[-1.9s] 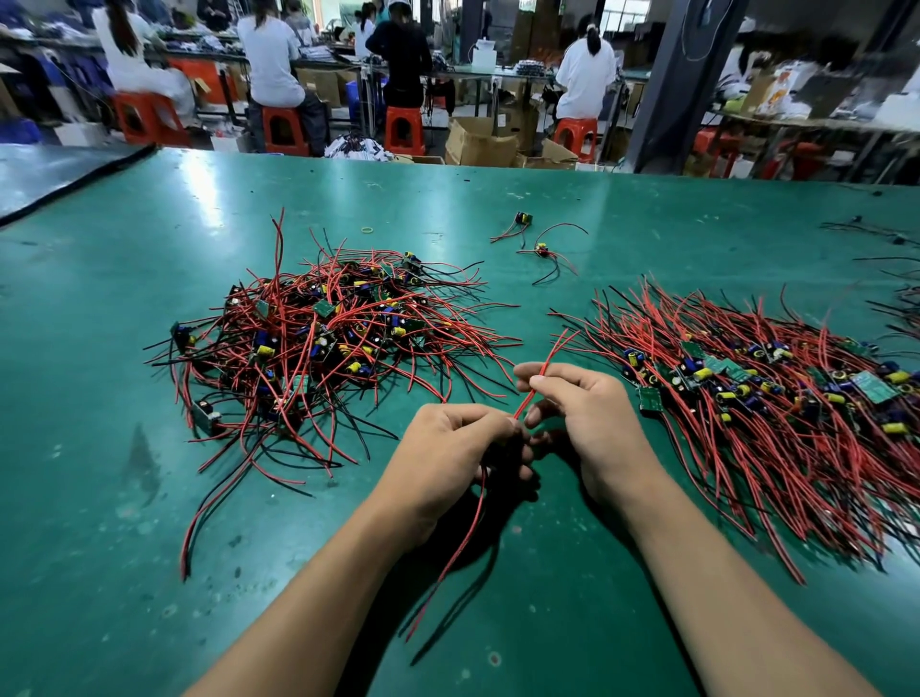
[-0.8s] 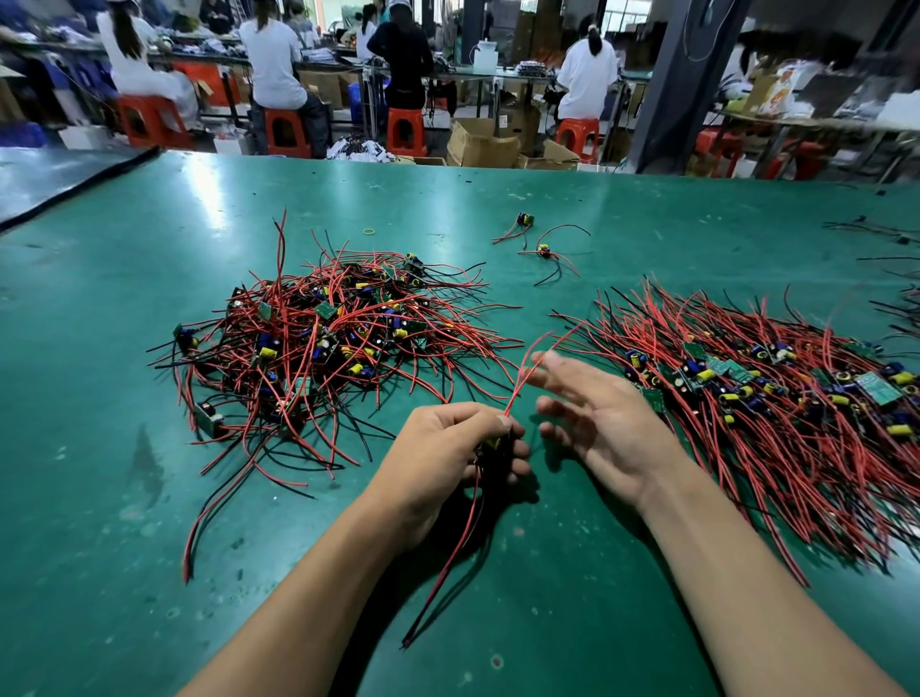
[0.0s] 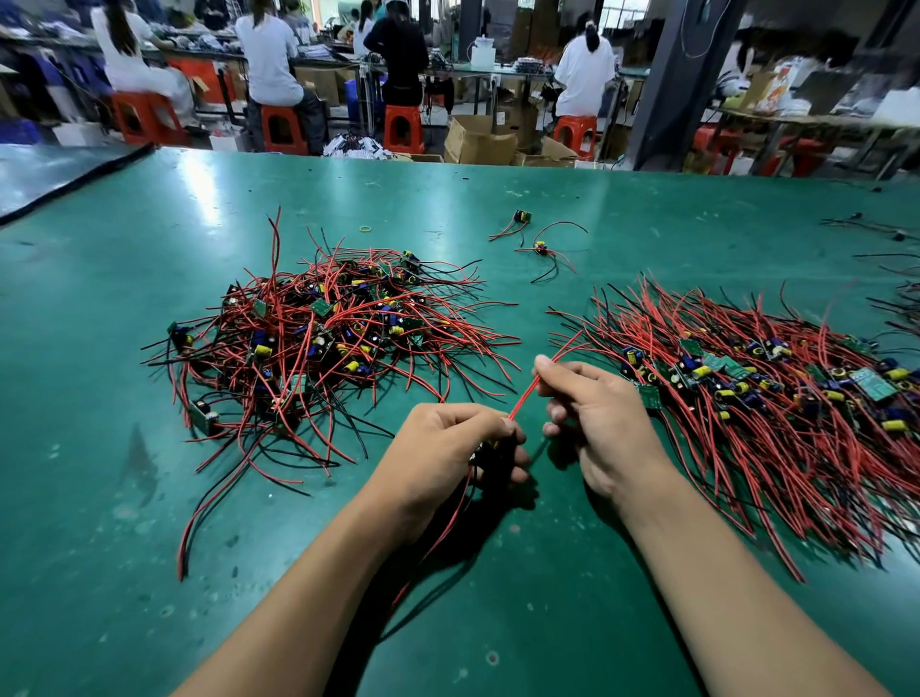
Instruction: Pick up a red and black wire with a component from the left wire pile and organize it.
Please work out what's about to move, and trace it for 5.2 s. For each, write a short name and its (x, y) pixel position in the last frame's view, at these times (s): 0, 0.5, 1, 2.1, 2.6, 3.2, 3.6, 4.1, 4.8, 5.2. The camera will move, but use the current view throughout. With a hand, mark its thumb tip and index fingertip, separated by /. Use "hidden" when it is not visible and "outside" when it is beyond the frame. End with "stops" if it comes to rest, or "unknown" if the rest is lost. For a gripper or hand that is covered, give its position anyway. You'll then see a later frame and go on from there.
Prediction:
small circuit board with red and black wires: (489, 453) (489, 460) (490, 462) (483, 419) (460, 372) (512, 378) (520, 431) (502, 440) (496, 453) (495, 460)
left hand: (507, 429)/(526, 446) (514, 439)/(528, 453) (514, 441)/(529, 456) (473, 380)/(495, 384) (456, 361)/(466, 346) (488, 399)/(496, 377) (510, 422)/(506, 418) (510, 418)/(512, 415) (508, 431)/(503, 443) (514, 436)/(508, 446)
right hand: (532, 357)/(543, 376) (560, 344)/(571, 367) (579, 340)/(592, 368) (535, 356)/(532, 382) (467, 382)/(466, 417) (524, 368)/(536, 398) (506, 386)/(508, 410) (499, 383)/(482, 394) (506, 380)/(492, 397) (529, 369)/(523, 376)

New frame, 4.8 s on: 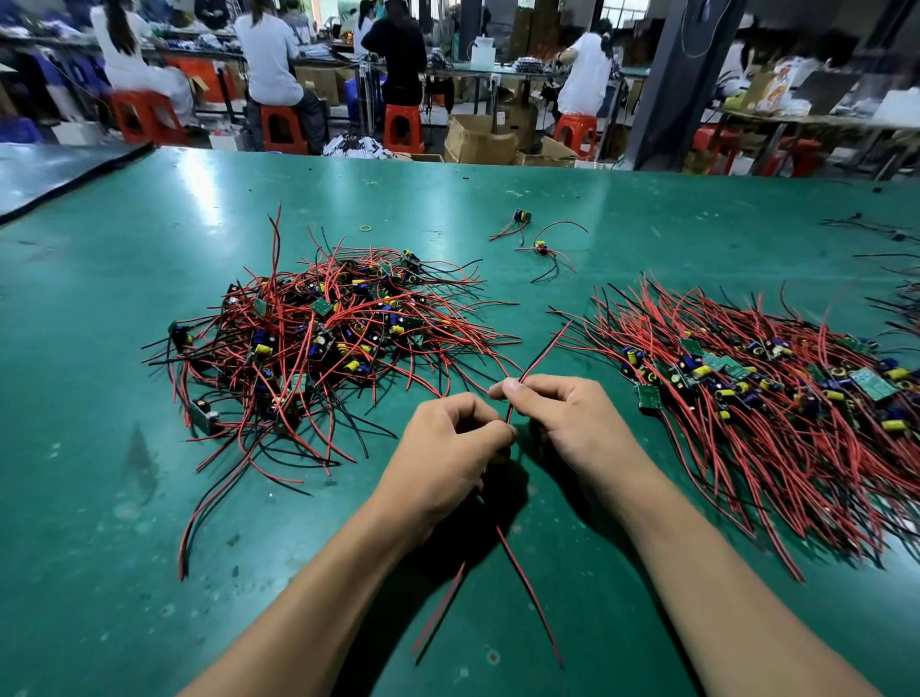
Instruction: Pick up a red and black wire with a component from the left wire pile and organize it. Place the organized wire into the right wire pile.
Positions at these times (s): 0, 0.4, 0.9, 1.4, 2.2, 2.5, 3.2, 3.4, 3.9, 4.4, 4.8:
small circuit board with red and black wires: (497, 453) (496, 460) (499, 464) (490, 458) (485, 426) (475, 423) (528, 387) (605, 387) (624, 399) stops
left hand: (509, 431)/(505, 443) (515, 435)/(510, 445) (516, 440)/(509, 450) (510, 423)/(506, 441) (418, 350)/(486, 388) (410, 349)/(482, 385) (402, 343)/(483, 366) (411, 345)/(490, 375) (427, 374)/(434, 367) (446, 400)/(450, 389) (459, 403)/(464, 390)
right hand: (507, 380)/(493, 397) (530, 369)/(524, 376) (570, 359)/(568, 352) (594, 332)/(572, 370) (590, 329)/(561, 368) (587, 330)/(559, 371) (513, 387)/(525, 381) (588, 386)/(597, 369) (531, 397)/(544, 380) (494, 407)/(493, 398) (488, 398)/(491, 390)

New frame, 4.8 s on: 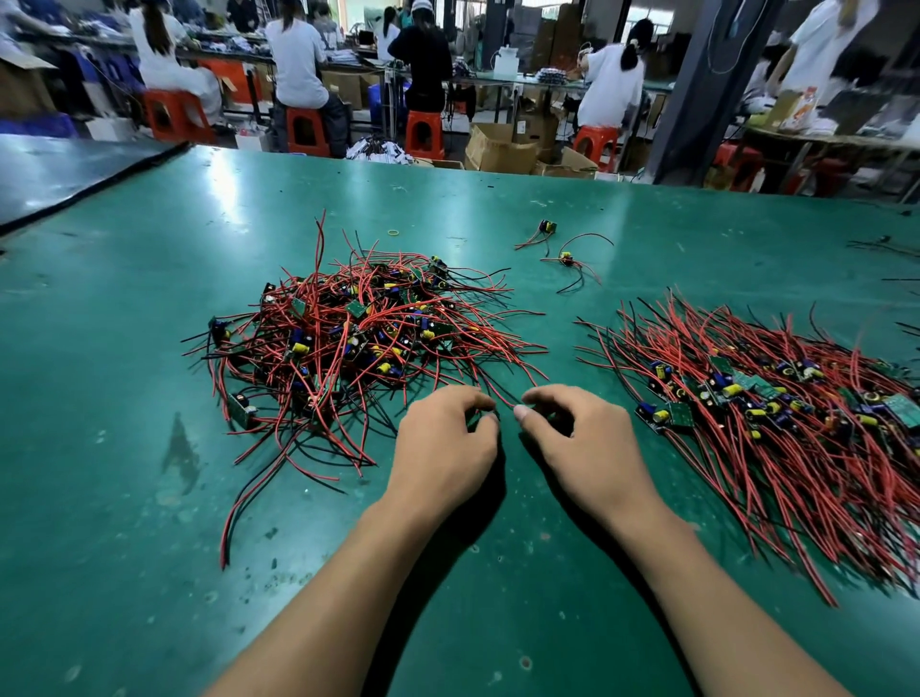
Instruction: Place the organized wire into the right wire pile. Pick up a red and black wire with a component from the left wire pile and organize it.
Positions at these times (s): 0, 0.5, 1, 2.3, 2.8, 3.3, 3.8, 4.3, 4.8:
small circuit board with red and black wires: hidden hidden (448, 352) (500, 414) (539, 466) (527, 463) (520, 466) stops
left hand: (491, 410)/(495, 397) (475, 402)/(488, 400) (442, 361)/(453, 371) (509, 383)/(543, 411) (540, 436)/(567, 456) (534, 436)/(551, 453) (535, 431)/(555, 449) (540, 435)/(550, 449) (544, 439)/(553, 458)
right hand: (518, 406)/(521, 398) (471, 347)/(483, 355) (512, 415)/(506, 434) (555, 394)/(529, 397) (533, 422)/(533, 415) (538, 411)/(535, 416) (532, 411)/(515, 415) (565, 392)/(550, 391) (581, 387)/(571, 379)

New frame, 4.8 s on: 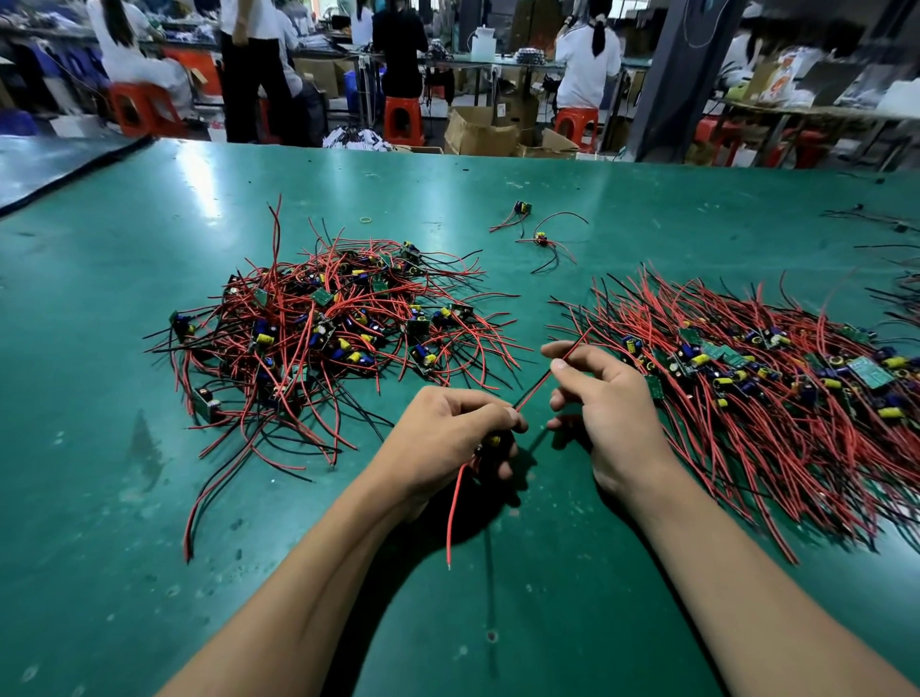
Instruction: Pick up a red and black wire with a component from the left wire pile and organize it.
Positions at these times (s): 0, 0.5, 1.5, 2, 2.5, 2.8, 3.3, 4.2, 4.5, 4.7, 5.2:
small circuit board with red and black wires: (490, 446) (492, 449) (486, 445) (482, 439) (490, 449) (493, 450) (477, 408) (501, 369) (522, 363) (531, 373) (514, 419)
left hand: (513, 417)/(522, 436) (515, 420)/(527, 438) (509, 416)/(521, 432) (499, 404)/(512, 414) (515, 420)/(523, 437) (516, 419)/(528, 437) (485, 368)/(492, 379) (498, 369)/(489, 348) (516, 401)/(511, 366) (498, 378)/(515, 382) (511, 402)/(514, 411)
right hand: (551, 365)/(540, 357) (571, 356)/(573, 341) (600, 339)/(593, 351) (542, 348)/(517, 364) (561, 352)/(540, 365) (590, 334)/(572, 353) (527, 366)/(520, 380) (512, 353)/(494, 384) (531, 349)/(515, 371) (519, 359)/(512, 381) (497, 376)/(499, 396)

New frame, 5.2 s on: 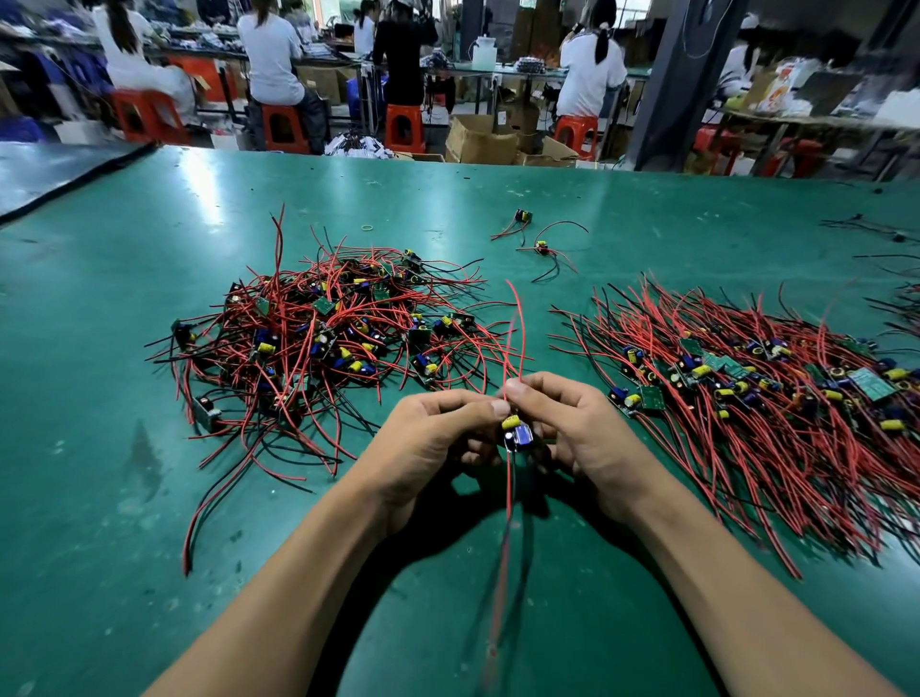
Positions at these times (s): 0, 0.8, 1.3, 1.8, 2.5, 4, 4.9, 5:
small circuit board with red and black wires: (515, 431) (521, 439) (510, 447) (507, 454) (507, 460) (507, 464) (505, 440) (505, 436)
left hand: (512, 414)/(514, 423) (516, 413)/(534, 423) (515, 418)/(528, 425) (522, 426)/(532, 438) (523, 429)/(531, 441) (524, 435)/(532, 444) (491, 382)/(516, 406) (479, 370)/(512, 399)
right hand: (497, 388)/(499, 407) (505, 386)/(480, 392) (510, 390)/(491, 397) (552, 364)/(539, 368) (592, 340)/(584, 353) (573, 355)/(601, 372) (604, 332)/(591, 344) (607, 330)/(589, 346)

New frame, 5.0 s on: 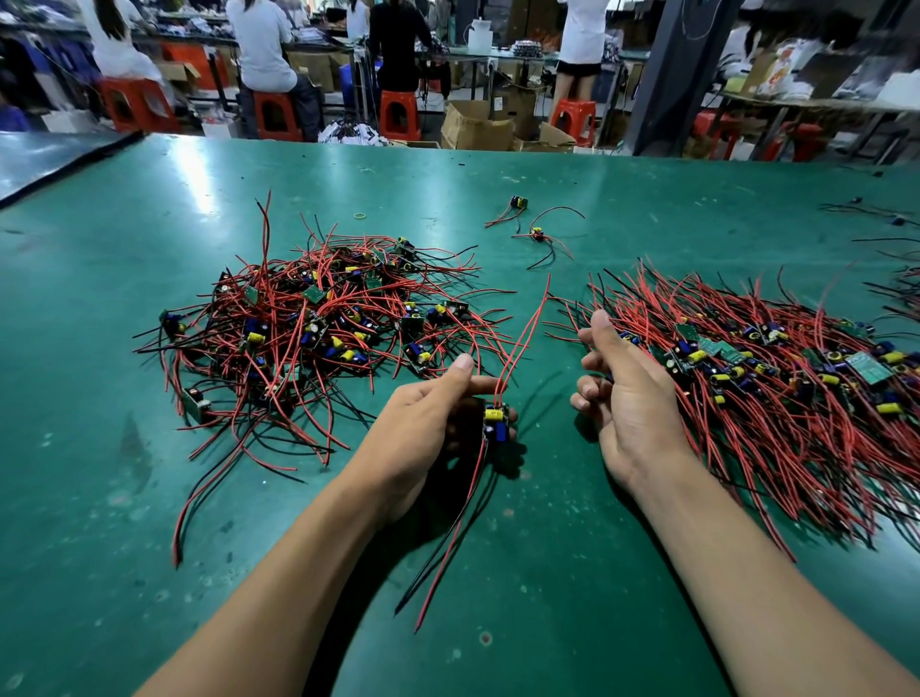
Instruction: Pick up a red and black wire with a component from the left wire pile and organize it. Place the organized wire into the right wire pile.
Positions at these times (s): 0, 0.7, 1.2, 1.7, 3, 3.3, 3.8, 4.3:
small circuit board with red and black wires: (496, 423) (538, 378) (575, 380) (610, 382) stops
small circuit board with red and black wires: (418, 354) (418, 354) (418, 354) hidden (500, 368) (554, 335) (478, 398) (483, 393)
left hand: (470, 357)/(504, 386) (453, 343)/(492, 355) (488, 385)/(503, 389) (461, 376)/(449, 337) (452, 362)/(466, 379) (453, 352)/(469, 383) (483, 367)/(490, 375) (479, 379)/(494, 384)
right hand: (600, 315)/(583, 332) (531, 373)/(530, 352) (530, 382)/(529, 365) (515, 394)/(512, 390) (508, 366)/(505, 373) (562, 328)/(526, 329) (487, 396)/(489, 371) (488, 385)/(497, 375)

